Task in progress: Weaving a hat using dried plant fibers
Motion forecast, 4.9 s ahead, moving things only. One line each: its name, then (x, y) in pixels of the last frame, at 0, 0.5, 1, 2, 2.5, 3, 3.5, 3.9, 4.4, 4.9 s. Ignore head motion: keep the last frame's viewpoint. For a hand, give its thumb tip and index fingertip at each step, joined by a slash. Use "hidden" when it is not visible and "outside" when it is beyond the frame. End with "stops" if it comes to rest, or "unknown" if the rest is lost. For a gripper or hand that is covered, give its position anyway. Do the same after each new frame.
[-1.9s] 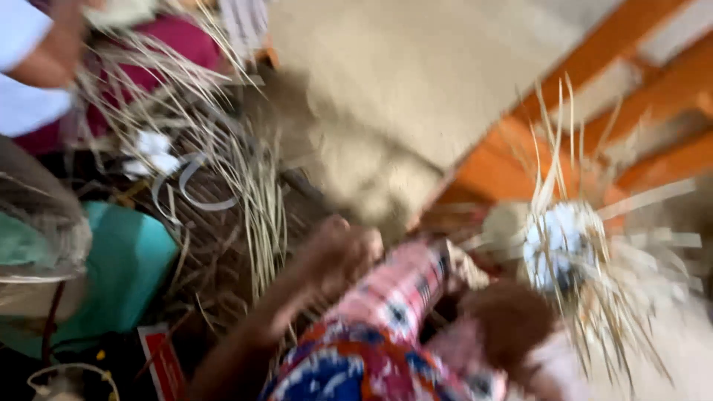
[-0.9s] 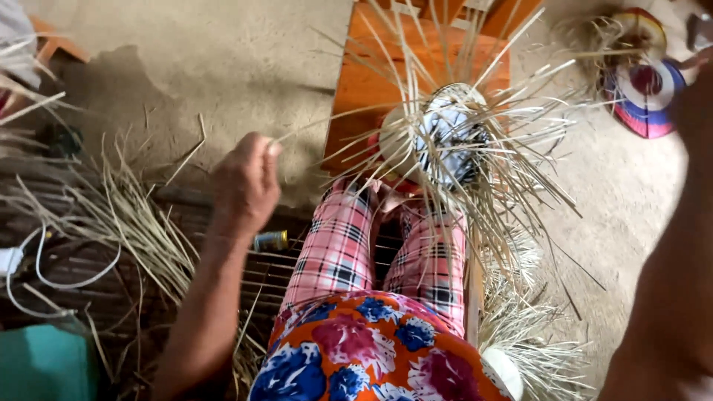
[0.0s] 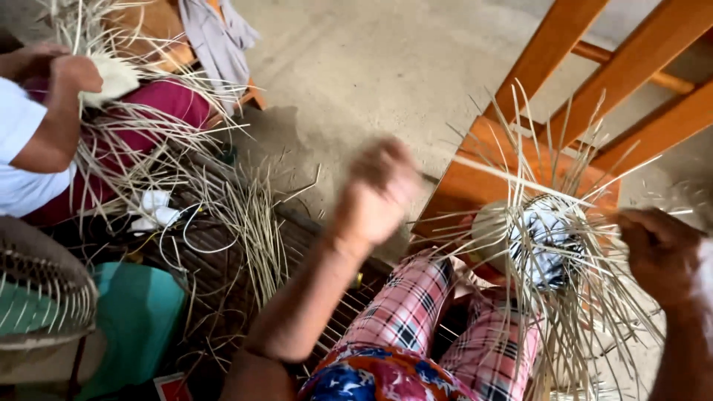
partly woven straw hat: (535, 239) (535, 239) (535, 239) (535, 239) (535, 239) (535, 239) (534, 221) (529, 237) (513, 242) (512, 236)
long dried fiber strand: (521, 182) (394, 177) (337, 166) (524, 255) (525, 229) (528, 214) (532, 210) hidden hidden hidden
left hand: (397, 158)/(402, 165) (206, 107)/(201, 107) (205, 91)/(198, 83) (523, 262)/(519, 263) (532, 264)/(519, 284) (523, 242)/(521, 229) (543, 231)/(528, 232) (490, 204)/(487, 206) (460, 200)/(447, 209) (389, 171)/(385, 178)

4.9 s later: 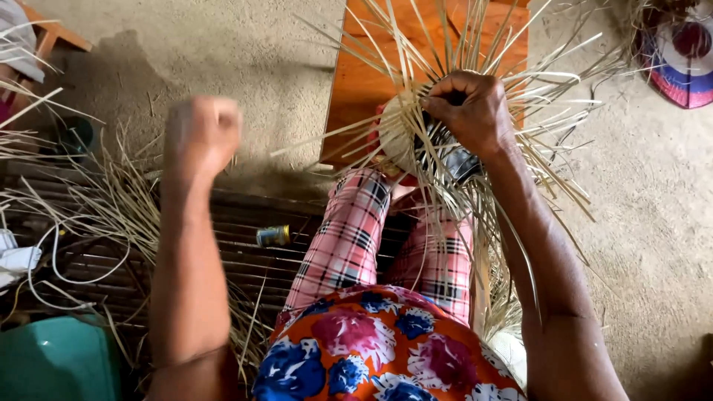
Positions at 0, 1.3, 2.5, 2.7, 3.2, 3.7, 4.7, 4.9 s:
left hand: (249, 121)/(248, 134) (398, 110)/(395, 121) (403, 123)/(406, 121) (401, 112)/(398, 123) (408, 112)/(411, 113) (414, 110)/(419, 102) (415, 105)/(418, 98) (424, 101)/(419, 105)
right hand: (423, 100)/(429, 103) (430, 106)/(430, 91) (408, 100)/(409, 89) (424, 106)/(418, 112) (417, 93)/(420, 100) (432, 84)/(415, 92) (428, 82)/(438, 85) (437, 96)/(439, 99)

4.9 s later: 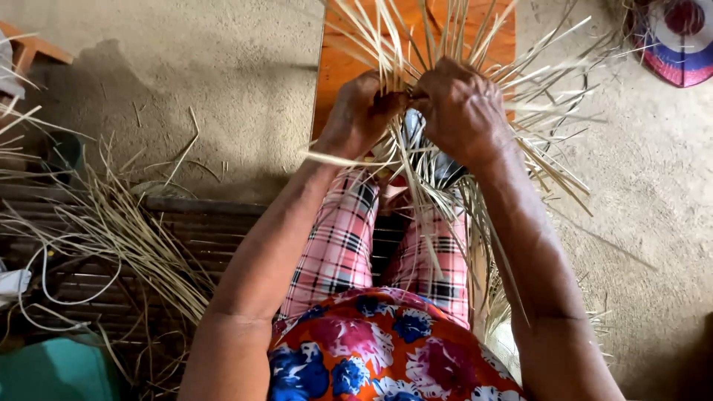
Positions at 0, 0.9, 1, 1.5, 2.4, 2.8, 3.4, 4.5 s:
partly woven straw hat: (419, 134) (433, 119) (436, 122) (444, 130) (448, 141) (448, 141) (424, 137) (434, 126)
left hand: (406, 102)/(401, 106) (402, 94)/(392, 89) (397, 98)/(384, 113) (403, 98)/(395, 106) (383, 108)/(363, 121) (342, 219)/(339, 255) (264, 285)/(259, 300) (400, 106)/(376, 101)
right hand: (419, 95)/(421, 99) (423, 145)/(418, 163) (388, 168)/(397, 170) (484, 269)/(481, 265) unknown

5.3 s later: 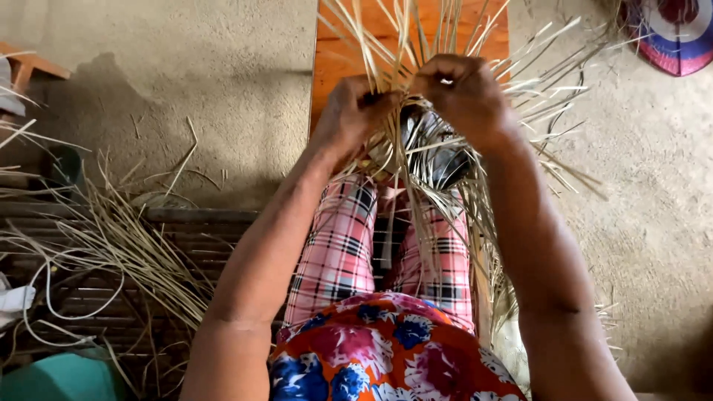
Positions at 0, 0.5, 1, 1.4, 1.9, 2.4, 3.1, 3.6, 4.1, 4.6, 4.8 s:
left hand: (397, 100)/(389, 109) (375, 112)/(364, 116) (363, 120)/(373, 120) (369, 118)/(367, 123) (347, 112)/(354, 105) (381, 108)/(378, 114) (388, 108)/(394, 106) (392, 103)/(383, 120) (394, 102)/(388, 113) (388, 107)/(392, 104) (399, 96)/(385, 114)
right hand: (415, 86)/(411, 90) (337, 161)/(320, 158) (399, 129)/(391, 90) (372, 97)/(378, 96) (388, 81)/(388, 98) (403, 82)/(391, 96) (389, 87)/(388, 80) (403, 98)/(415, 87) (387, 64)/(396, 58) (403, 75)/(410, 82) (416, 115)/(407, 103)

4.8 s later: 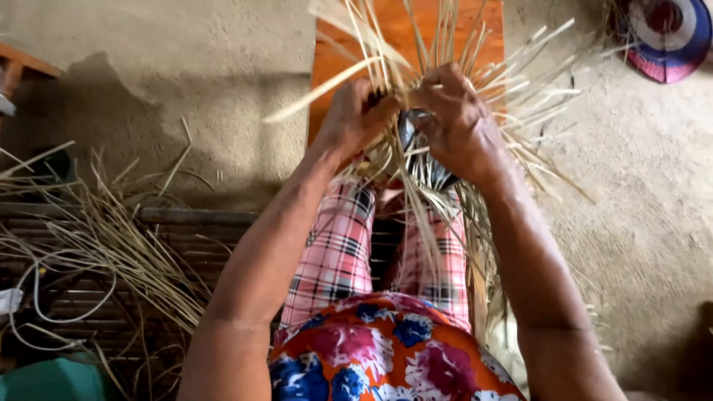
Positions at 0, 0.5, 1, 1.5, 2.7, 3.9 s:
left hand: (399, 99)/(385, 116) (400, 104)/(388, 117) (399, 102)/(397, 107) (399, 104)/(375, 107) (385, 100)/(371, 111) (367, 125)/(367, 134)
right hand: (416, 118)/(408, 105) (421, 120)/(429, 112) (413, 48)/(429, 66) (460, 80)/(521, 79) (318, 167)/(302, 168) (406, 114)/(406, 95)

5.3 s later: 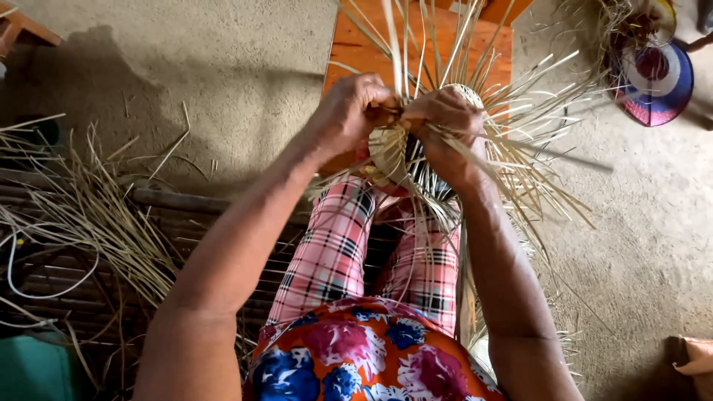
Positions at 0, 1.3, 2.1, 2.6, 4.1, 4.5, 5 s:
partly woven straw hat: (419, 145) (422, 146) (421, 149) (417, 144) (423, 146) (434, 145) (444, 142)
left hand: (389, 122)/(390, 123) (389, 115)/(395, 114) (388, 112)/(390, 121) (380, 117)/(382, 122) (387, 124)/(393, 123) (408, 107)/(410, 105) (363, 124)/(380, 108)
right hand: (401, 118)/(403, 121) (399, 102)/(406, 107) (408, 99)/(408, 107) (410, 101)/(411, 99) (400, 95)/(402, 100) (401, 111)/(413, 99) (419, 105)/(415, 98)

